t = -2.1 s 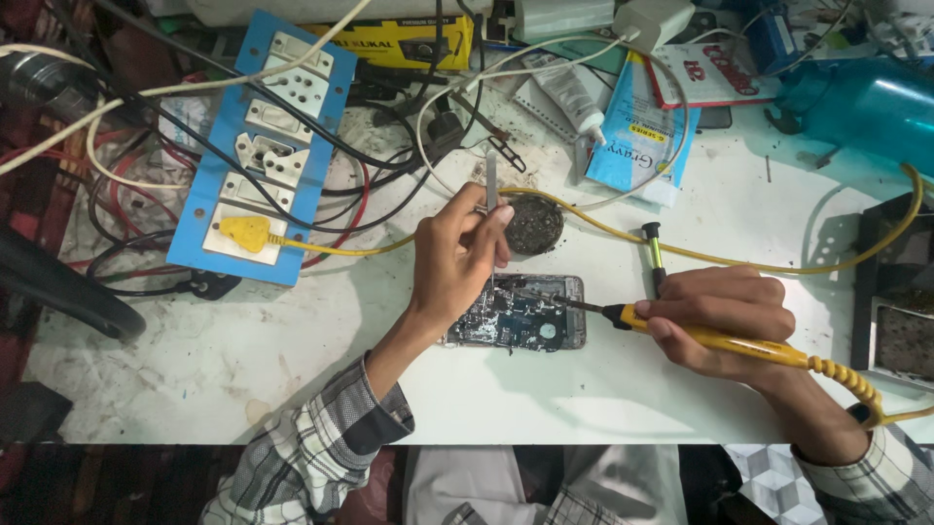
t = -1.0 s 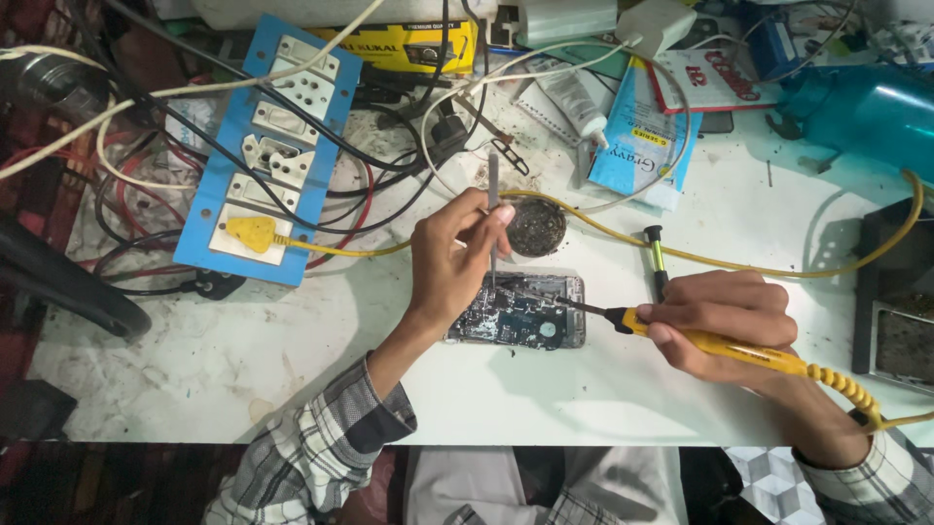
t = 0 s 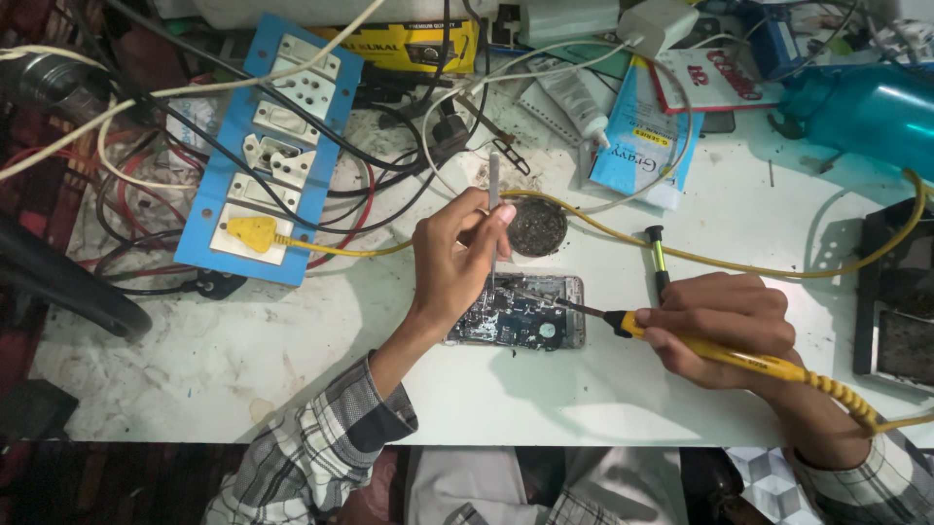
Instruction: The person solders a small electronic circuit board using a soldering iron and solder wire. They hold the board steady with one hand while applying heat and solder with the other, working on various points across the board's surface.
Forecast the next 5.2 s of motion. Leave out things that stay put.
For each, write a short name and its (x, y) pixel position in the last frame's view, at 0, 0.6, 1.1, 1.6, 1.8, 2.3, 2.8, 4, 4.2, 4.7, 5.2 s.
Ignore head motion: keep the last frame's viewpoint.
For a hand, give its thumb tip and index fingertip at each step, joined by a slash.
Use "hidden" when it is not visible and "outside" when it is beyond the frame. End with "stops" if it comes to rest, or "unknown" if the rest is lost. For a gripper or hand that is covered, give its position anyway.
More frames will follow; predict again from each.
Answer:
yellow soldering iron: (700, 346) (698, 347) (702, 347) (713, 340) (706, 338) (704, 337) (711, 329) (700, 348) (699, 348) (713, 346) (714, 343)
right hand: (649, 321)/(650, 317) (647, 324)/(649, 314) (651, 322)/(653, 316) (667, 314)/(675, 328) (654, 313)/(666, 324) (656, 314)/(657, 314) (666, 304)/(673, 314) (647, 343)/(644, 323) (656, 344)/(650, 322) (675, 330)/(662, 322) (681, 329)/(668, 325)

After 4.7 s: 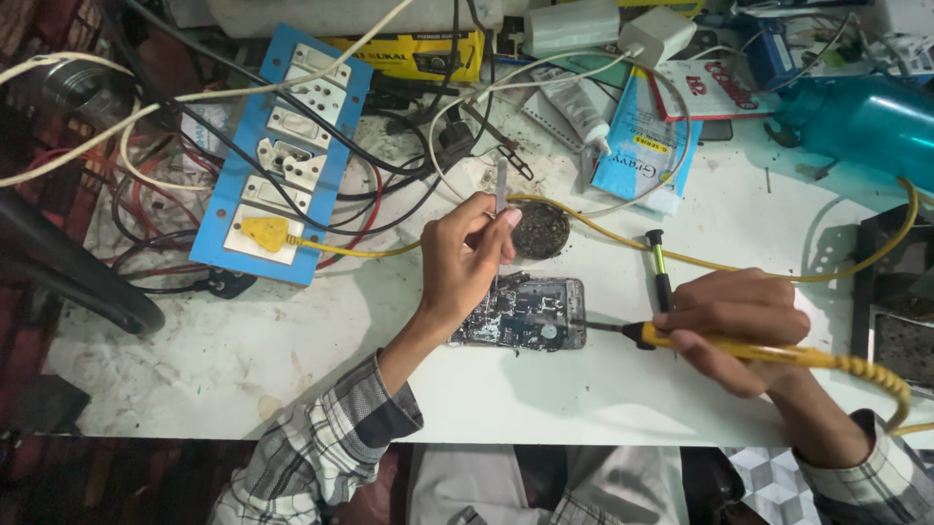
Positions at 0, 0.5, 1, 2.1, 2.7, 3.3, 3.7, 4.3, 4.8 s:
yellow soldering iron: (715, 344) (716, 342) (713, 339) (711, 337) (710, 324) (697, 303) (713, 298) stops
right hand: (678, 329)/(664, 321) (684, 328)/(671, 324) (678, 327)/(667, 326) (670, 323)/(664, 322) (671, 312)/(676, 317) (659, 303)/(656, 305) (681, 297)/(674, 303) (680, 294)/(689, 311) (685, 297)/(683, 308)

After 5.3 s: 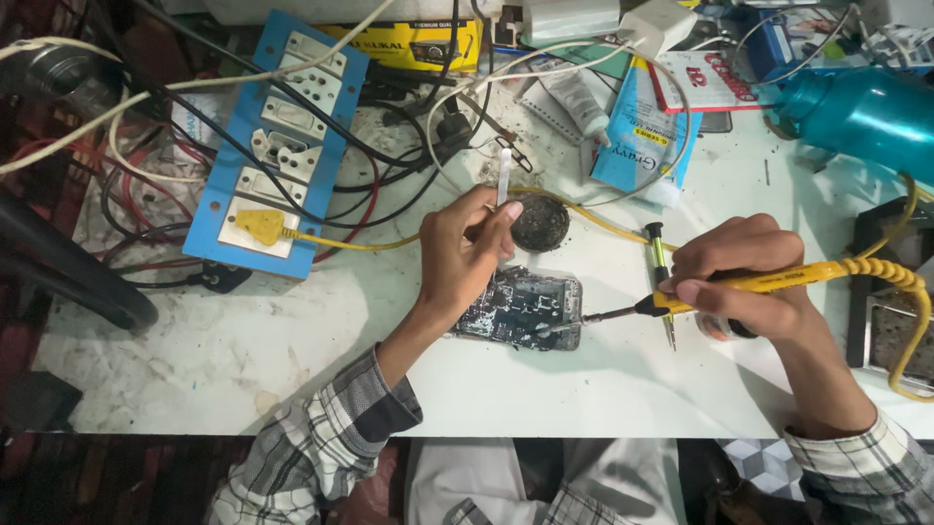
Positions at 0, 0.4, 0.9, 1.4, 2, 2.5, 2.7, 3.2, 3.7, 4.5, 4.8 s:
right hand: (691, 289)/(682, 297) (688, 289)/(683, 300) (687, 287)/(687, 300) (689, 289)/(686, 303) (695, 291)/(692, 305) (690, 290)/(686, 302) (691, 290)/(689, 303) (691, 289)/(687, 295) (691, 292)/(688, 300) (693, 293)/(699, 307) (691, 296)/(706, 313)

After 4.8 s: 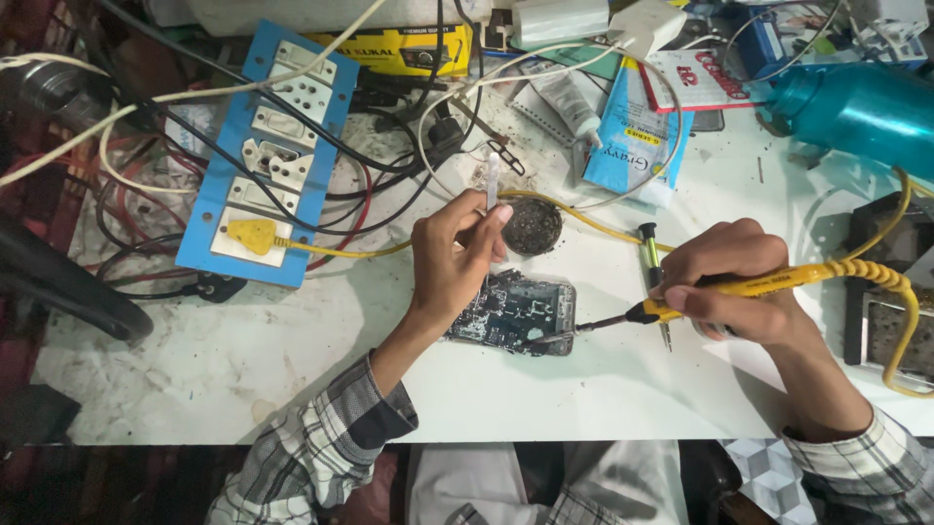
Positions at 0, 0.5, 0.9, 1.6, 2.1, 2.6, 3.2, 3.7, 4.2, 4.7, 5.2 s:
yellow soldering iron: (717, 293) (720, 284) (723, 277) (736, 283) (736, 292) (735, 292) (734, 293) (720, 288) (716, 288) stops
phone circuit board in its frame: (508, 314) (508, 314) (509, 304) (512, 293) stops
right hand: (681, 295)/(697, 312) (680, 283)/(685, 287) (686, 273)/(683, 273) (695, 275)/(693, 276) (686, 273)/(700, 278) (674, 288)/(700, 288) (685, 279)/(700, 285) (687, 275)/(675, 268) (669, 270)/(678, 275) (664, 266)/(678, 279) (670, 274)/(668, 277)

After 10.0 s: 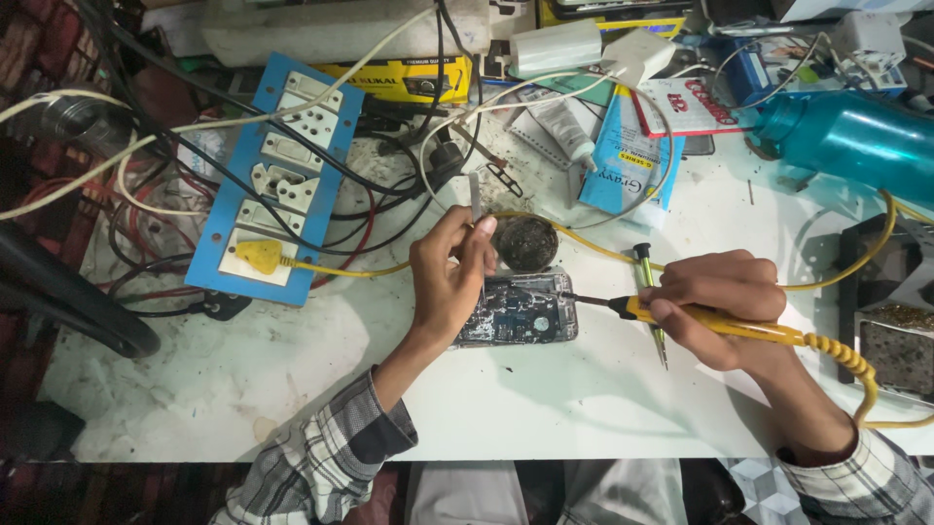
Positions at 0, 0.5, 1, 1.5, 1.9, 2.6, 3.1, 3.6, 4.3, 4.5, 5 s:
yellow soldering iron: (700, 319) (702, 320) (699, 323) (698, 325) (701, 327) (710, 328) (709, 317) (710, 318) (711, 314) (711, 312) (722, 307)
right hand: (660, 300)/(656, 300) (660, 298)/(660, 301) (654, 304)/(660, 309) (655, 303)/(653, 305) (656, 306)/(654, 303) (672, 310)/(667, 312) (656, 294)/(672, 306) (668, 302)/(668, 305) (656, 288)/(676, 306) (652, 280)/(674, 300) (679, 291)/(677, 292)

